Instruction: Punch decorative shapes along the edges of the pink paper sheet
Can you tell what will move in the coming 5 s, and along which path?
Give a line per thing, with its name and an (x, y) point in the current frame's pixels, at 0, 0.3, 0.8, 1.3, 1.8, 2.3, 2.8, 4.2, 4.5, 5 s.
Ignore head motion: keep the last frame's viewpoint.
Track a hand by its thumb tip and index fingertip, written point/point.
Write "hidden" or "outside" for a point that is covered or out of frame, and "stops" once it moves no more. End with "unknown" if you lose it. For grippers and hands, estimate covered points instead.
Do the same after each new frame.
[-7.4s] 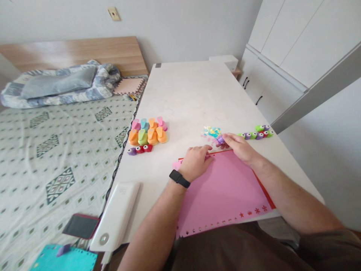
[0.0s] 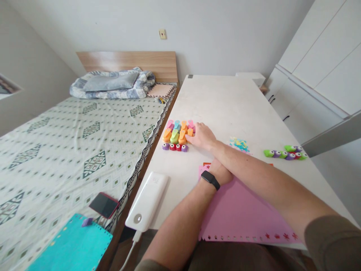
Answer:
small green craft punch: (289, 148) (289, 148) (289, 148) (289, 148) (289, 148) (293, 148) (264, 149) (251, 160) stops
right hand: (186, 136)/(194, 129) (185, 137)/(193, 132) (185, 139)/(192, 134) (200, 135)/(202, 128) (283, 138)/(285, 133) (293, 147)/(292, 147) (264, 151)/(262, 149) (248, 166)/(244, 157) (248, 167)/(241, 159) (249, 168)/(240, 158)

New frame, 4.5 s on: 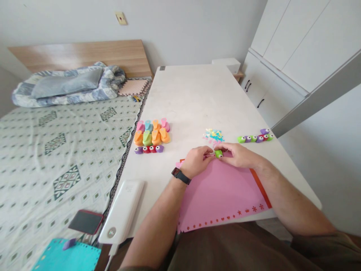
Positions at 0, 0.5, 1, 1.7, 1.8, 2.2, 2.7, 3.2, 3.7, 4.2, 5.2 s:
small green craft punch: (219, 154) (219, 153) (220, 154) (220, 156) (220, 156) (221, 156) (221, 156) (221, 157) (222, 156) (222, 154) (222, 144)
left hand: (213, 157)/(214, 153) (214, 157)/(215, 154) (215, 157)/(215, 154) (214, 158)/(215, 155) (215, 158)/(215, 155) (216, 159)/(216, 156) (224, 166)/(218, 152) (225, 165)/(221, 155) (226, 164)/(220, 157) (225, 166)/(220, 152) (217, 160)/(220, 151)
right hand: (220, 158)/(213, 151) (220, 160)/(212, 151) (221, 161)/(216, 157) (222, 161)/(217, 158) (222, 161)/(217, 157) (222, 161)/(217, 159) (223, 162)/(217, 159) (223, 162)/(222, 161) (222, 161)/(223, 160) (222, 160)/(217, 154) (224, 141)/(221, 148)

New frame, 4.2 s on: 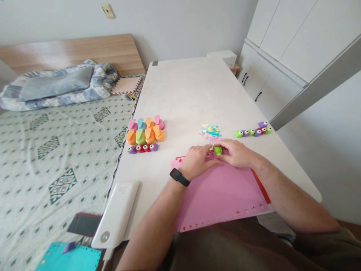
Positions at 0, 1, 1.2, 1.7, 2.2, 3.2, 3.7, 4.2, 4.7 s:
small green craft punch: (218, 150) (218, 139) (218, 140) (217, 140) (219, 138) (161, 144) stops
left hand: (221, 162)/(216, 149) (213, 157)/(216, 148) stops
right hand: (218, 156)/(213, 150) (220, 136)/(217, 144) (220, 136)/(216, 144) (218, 137)/(215, 144) (221, 134)/(216, 141) (155, 147)/(160, 143) (159, 150)/(159, 144) (176, 140)/(178, 132) (259, 123)/(266, 122)

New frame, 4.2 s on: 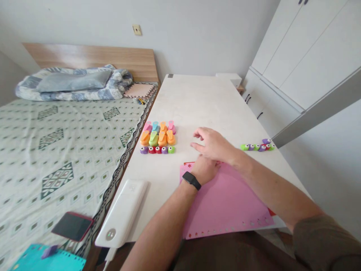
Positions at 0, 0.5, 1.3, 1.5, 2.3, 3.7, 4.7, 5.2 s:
small purple craft punch: (266, 142) (267, 142) (235, 145) (231, 151) (229, 153) (228, 156) (228, 158) (228, 159)
right hand: (193, 144)/(194, 137) (264, 139)/(270, 139) (236, 149)/(237, 144) (232, 154)/(226, 147) (230, 158)/(225, 153) (228, 160)/(226, 155) (227, 164)/(225, 155) (227, 165)/(223, 158)

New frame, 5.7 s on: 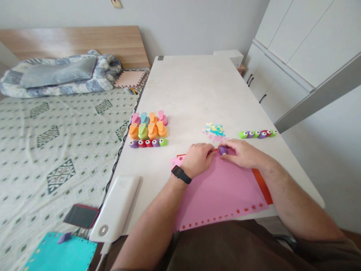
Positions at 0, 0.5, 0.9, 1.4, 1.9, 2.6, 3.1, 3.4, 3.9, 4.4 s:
left hand: (214, 152)/(214, 155) (214, 152)/(214, 155) (219, 153)/(215, 154) (228, 161)/(224, 149) (226, 163)/(223, 149) (215, 154)/(220, 150) (215, 154)/(220, 150) (215, 154)/(220, 150) (217, 154)/(221, 151) (229, 162)/(223, 150)

